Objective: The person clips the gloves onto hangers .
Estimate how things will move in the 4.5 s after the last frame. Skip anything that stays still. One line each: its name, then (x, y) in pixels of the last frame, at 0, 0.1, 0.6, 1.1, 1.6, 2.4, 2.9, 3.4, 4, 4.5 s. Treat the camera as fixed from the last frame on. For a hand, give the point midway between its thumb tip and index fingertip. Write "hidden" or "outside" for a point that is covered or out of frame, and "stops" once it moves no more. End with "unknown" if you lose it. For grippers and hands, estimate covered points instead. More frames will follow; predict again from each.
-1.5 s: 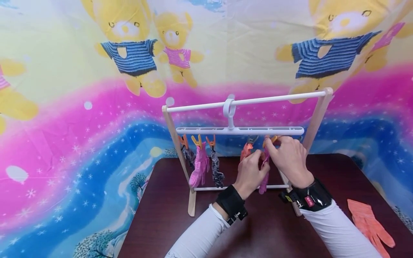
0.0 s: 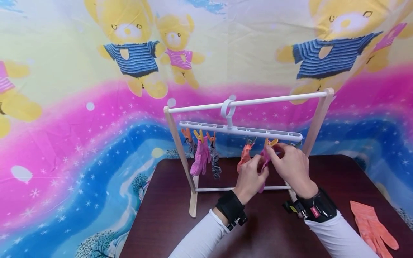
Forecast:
left hand: (269, 164) (269, 165) (264, 167) (256, 173) (248, 182) (249, 199) (259, 206) (269, 211) (280, 212) (288, 217)
right hand: (272, 147) (272, 149) (274, 154) (281, 161) (280, 177) (281, 198) (290, 200) (302, 203) (318, 205) (335, 208)

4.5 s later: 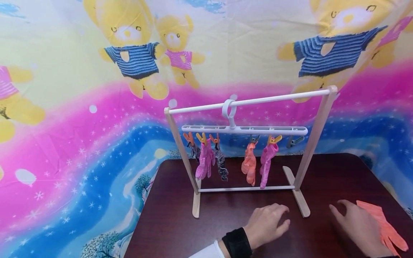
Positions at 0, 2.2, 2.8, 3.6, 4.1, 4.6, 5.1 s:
orange glove: (383, 225) (352, 209) (345, 215) (334, 204) (328, 200) (319, 197) (311, 195)
left hand: (291, 216) (298, 226) (297, 219) (295, 202) (294, 191) (293, 178) (290, 170)
right hand: (339, 207) (359, 221) (352, 208) (341, 197) (336, 194) (326, 192) (319, 190)

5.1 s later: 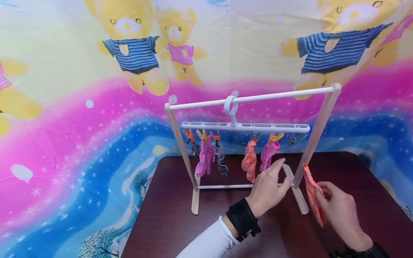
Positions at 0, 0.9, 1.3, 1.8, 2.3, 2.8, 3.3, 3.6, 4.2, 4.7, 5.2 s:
orange glove: (312, 193) (305, 189) (305, 188) (307, 188) (307, 188) (306, 187) (304, 183) (306, 180) (305, 177) (305, 175) (303, 174)
left hand: (291, 168) (298, 154) (298, 146) (301, 141) (306, 150) (308, 149) (303, 149) stops
right hand: (319, 189) (310, 183) (311, 182) (313, 179) (314, 179) (313, 180) (312, 180) (314, 180) (313, 175) (312, 171) (310, 170)

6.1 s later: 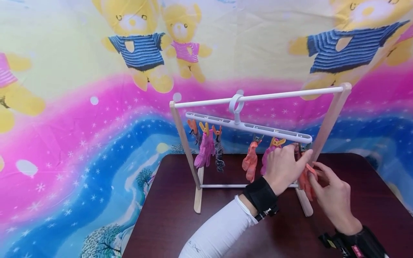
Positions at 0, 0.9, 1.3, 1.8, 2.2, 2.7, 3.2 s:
orange glove: (305, 176) (298, 173) (295, 171) (290, 168) stops
left hand: (307, 157) (295, 170) (291, 177) (282, 183) (277, 185) (269, 190) unknown
right hand: (315, 170) (309, 177) (309, 181) (310, 188) (304, 192) (296, 197) unknown

